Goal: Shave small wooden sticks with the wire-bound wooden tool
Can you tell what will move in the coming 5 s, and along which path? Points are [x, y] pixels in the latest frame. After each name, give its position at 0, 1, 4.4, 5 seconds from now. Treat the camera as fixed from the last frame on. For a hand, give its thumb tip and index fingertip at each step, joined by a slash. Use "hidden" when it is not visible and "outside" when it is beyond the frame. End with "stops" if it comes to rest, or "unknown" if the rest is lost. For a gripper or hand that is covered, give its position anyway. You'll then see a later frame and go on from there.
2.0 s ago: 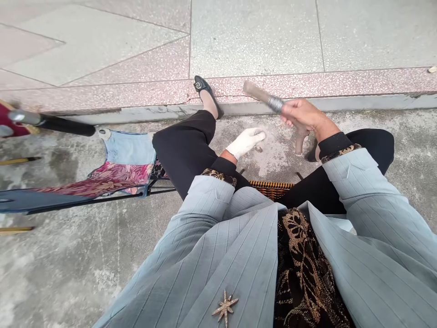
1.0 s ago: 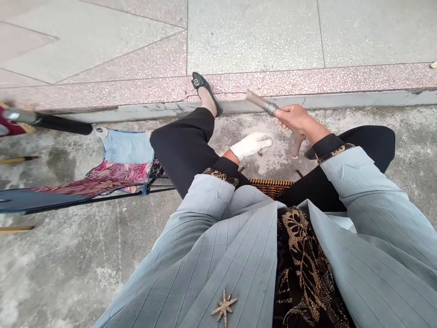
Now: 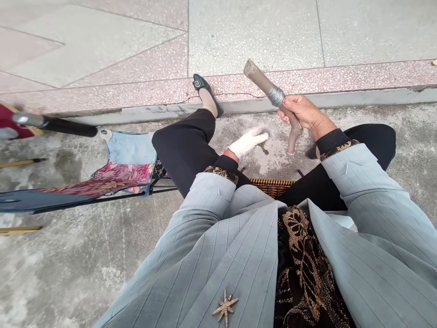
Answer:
bent wire-bound wooden stick: [279, 100] [281, 132] hidden [257, 127]
straight reddish-brown wooden stick: hidden [247, 167] [255, 86] [267, 42]
left hand: [275, 135]/[272, 137] [265, 129]/[260, 133] unknown
right hand: [272, 95]/[281, 108] [275, 137]/[289, 137] [251, 114]/[260, 116] [257, 75]/[267, 78]

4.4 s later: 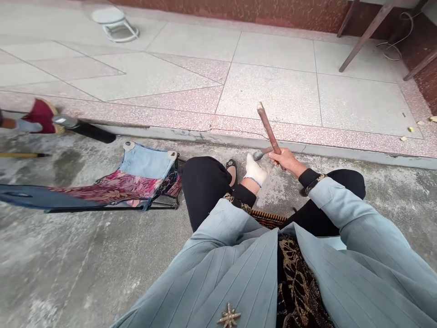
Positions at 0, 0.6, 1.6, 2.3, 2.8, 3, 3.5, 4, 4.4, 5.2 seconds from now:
straight reddish-brown wooden stick: [271, 136] [284, 111] [292, 133] [304, 116] [321, 112] [322, 115] [314, 125] [287, 133] [290, 151] [295, 148]
small coil of gray wire: hidden [270, 131] [257, 113] [258, 116] [274, 128] [271, 124] [267, 119] [257, 117] [267, 123] [266, 123]
right hand: [265, 155]/[272, 157] [274, 129]/[281, 132] [296, 133]/[298, 144] [308, 122]/[300, 130] [308, 114]/[307, 116] [305, 118]/[305, 117] [295, 126]/[297, 123] [281, 135]/[279, 146] [279, 135]/[271, 128] [285, 136]/[273, 127]

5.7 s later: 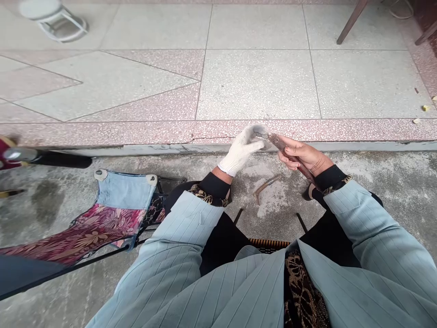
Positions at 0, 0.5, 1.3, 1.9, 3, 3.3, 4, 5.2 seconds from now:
straight reddish-brown wooden stick: [295, 160] [293, 166] [293, 166] [295, 168] [294, 167] [293, 165] [291, 165] [287, 151]
small coil of gray wire: [258, 132] [255, 135] [258, 141] [264, 145] [263, 138] [265, 138] [265, 145] [266, 142]
left hand: [268, 144]/[264, 133] [268, 140]/[264, 136] [266, 153]/[266, 146] [263, 149]/[265, 147] [269, 134]/[271, 135] [270, 134]/[273, 135] [280, 141]/[272, 151] [280, 145]/[272, 147]
right hand: [283, 152]/[268, 138] [278, 156]/[271, 143] [275, 161]/[271, 147] [274, 160]/[273, 146] [273, 153]/[277, 138] [275, 151]/[278, 137] [272, 149]/[278, 140] [283, 135]/[278, 155]

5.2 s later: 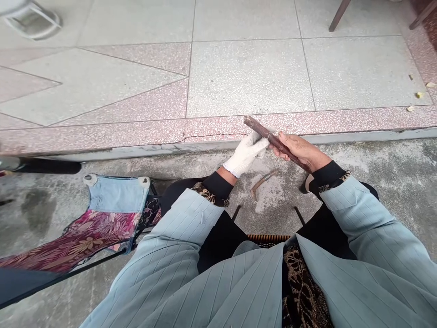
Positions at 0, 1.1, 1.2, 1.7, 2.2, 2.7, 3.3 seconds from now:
straight reddish-brown wooden stick: [280, 146] [281, 144] [282, 146] [279, 147] [285, 141] [309, 140] [294, 143]
small coil of gray wire: [257, 138] [263, 143] [259, 135] [260, 140] [265, 138] [276, 138] [287, 139]
left hand: [272, 139]/[265, 142] [263, 133]/[266, 141] [265, 133]/[263, 129] [275, 141]/[273, 145] [279, 137]/[275, 141] [272, 153]/[276, 153] [272, 163]/[273, 166]
right hand: [274, 129]/[271, 150] [267, 141]/[279, 149] [269, 136]/[275, 147] [268, 133]/[272, 152] [271, 139]/[283, 145] [291, 141]/[294, 142] [283, 143]/[289, 148]

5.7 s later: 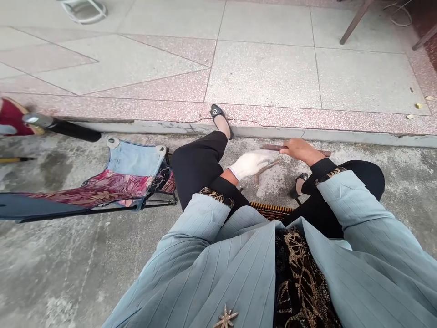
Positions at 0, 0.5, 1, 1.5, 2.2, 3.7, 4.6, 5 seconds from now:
straight reddish-brown wooden stick: [296, 150] [293, 142] [294, 168] [284, 159] [292, 175] [304, 135] [305, 149] [290, 164]
small coil of gray wire: [282, 149] [285, 138] [282, 175] [274, 161] [281, 181] [294, 129] [288, 147] [278, 166]
left hand: [266, 163]/[269, 162] [272, 157]/[272, 160] [269, 164]/[271, 167] [270, 162]/[270, 166] [269, 162]/[271, 165] [275, 170]/[271, 176] [272, 166]/[270, 171] [269, 158]/[268, 163]
right hand: [280, 152]/[285, 153] [278, 139]/[286, 149] [283, 176]/[291, 176] [275, 167]/[284, 169] [285, 183]/[290, 184] [294, 133]/[295, 136] [289, 150]/[293, 153] [281, 172]/[278, 174]

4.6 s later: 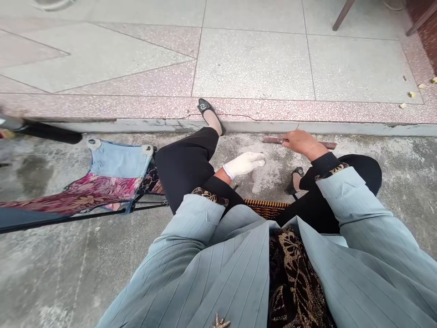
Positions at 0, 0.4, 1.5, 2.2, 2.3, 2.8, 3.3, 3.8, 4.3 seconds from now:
straight reddish-brown wooden stick: [299, 143] [283, 159] [295, 125] [284, 140] [286, 138] [288, 165] [291, 140] [286, 129] [291, 163]
small coil of gray wire: [281, 141] [271, 162] [288, 117] [273, 139] [276, 134] [276, 173] [273, 136] [277, 122] [277, 174]
left hand: [265, 162]/[264, 167] [262, 153]/[261, 158] [270, 165]/[265, 169] [261, 153]/[258, 157] [265, 159]/[262, 164] [264, 162]/[263, 165] [269, 160]/[264, 165] [268, 158]/[263, 163] [262, 157]/[260, 159]
right hand: [283, 145]/[287, 148] [275, 168]/[272, 170] [286, 122]/[288, 126] [275, 148]/[270, 148] [277, 139]/[277, 142] [280, 177]/[285, 175] [275, 142]/[278, 146] [275, 127]/[280, 134] [280, 175]/[285, 176]

